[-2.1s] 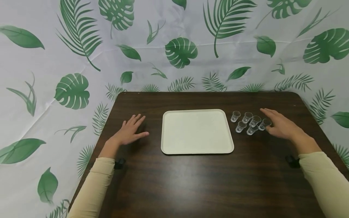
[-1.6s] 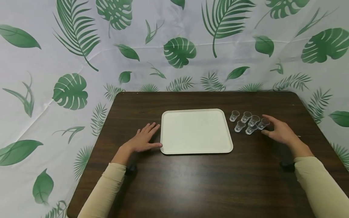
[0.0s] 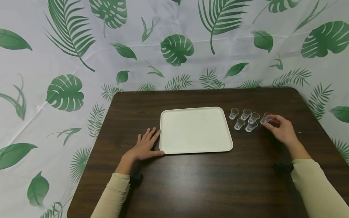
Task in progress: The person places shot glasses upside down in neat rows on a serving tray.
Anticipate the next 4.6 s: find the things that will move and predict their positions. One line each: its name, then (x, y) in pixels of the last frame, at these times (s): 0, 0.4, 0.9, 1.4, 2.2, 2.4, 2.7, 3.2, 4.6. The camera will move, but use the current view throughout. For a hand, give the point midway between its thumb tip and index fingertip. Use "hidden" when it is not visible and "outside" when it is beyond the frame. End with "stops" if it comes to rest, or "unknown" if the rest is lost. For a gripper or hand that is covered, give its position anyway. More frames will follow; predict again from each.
clear shot glass: (266, 119) (257, 107) (212, 110) (178, 120) (167, 121) stops
right hand: (266, 120) (260, 109) (213, 111) (179, 118) (166, 120) (166, 120) (167, 120) (174, 119) (255, 126)

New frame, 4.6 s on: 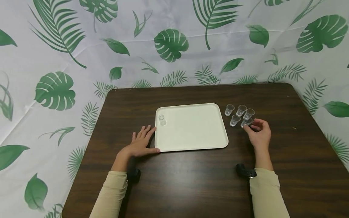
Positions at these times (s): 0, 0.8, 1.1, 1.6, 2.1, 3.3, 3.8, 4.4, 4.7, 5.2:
clear shot glass: (246, 122) (246, 122) (246, 123) (252, 123) (254, 117) (193, 114) (181, 115) (172, 117) stops
right hand: (250, 123) (247, 123) (247, 123) (250, 125) (252, 119) (193, 114) (181, 114) (173, 115) stops

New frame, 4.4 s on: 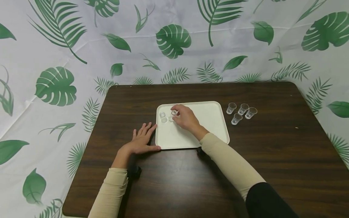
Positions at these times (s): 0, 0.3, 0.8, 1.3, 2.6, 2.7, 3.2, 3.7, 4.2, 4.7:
right hand: (174, 113) (172, 115) (171, 114) (175, 116) (229, 98) (240, 99) (258, 109) (252, 112) stops

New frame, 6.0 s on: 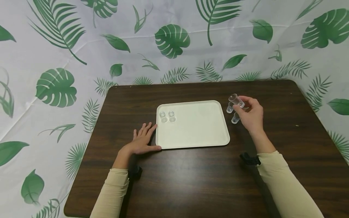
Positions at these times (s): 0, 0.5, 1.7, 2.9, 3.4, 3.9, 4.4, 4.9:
clear shot glass: (237, 101) (213, 105) (186, 113) (181, 115) stops
right hand: (238, 101) (213, 105) (187, 111) (180, 114) (181, 112) (185, 112) (213, 107) (250, 103)

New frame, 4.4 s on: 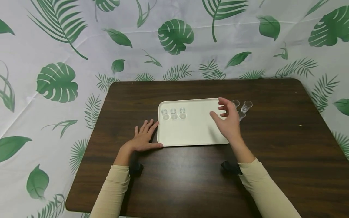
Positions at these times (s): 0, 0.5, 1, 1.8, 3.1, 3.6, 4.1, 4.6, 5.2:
clear shot glass: (246, 106) (246, 106) (246, 106) (246, 106) (249, 106) (250, 96) (236, 94) (211, 102) (195, 109)
right hand: (216, 105) (255, 102) (251, 105) (247, 109) (248, 109) (250, 100) (239, 94) (210, 101) (196, 107)

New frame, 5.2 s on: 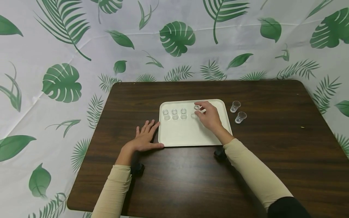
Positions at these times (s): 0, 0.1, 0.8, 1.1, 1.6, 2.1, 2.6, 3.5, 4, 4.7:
right hand: (197, 107) (195, 108) (193, 110) (194, 110) (196, 111) (213, 109) (246, 112) (242, 120) stops

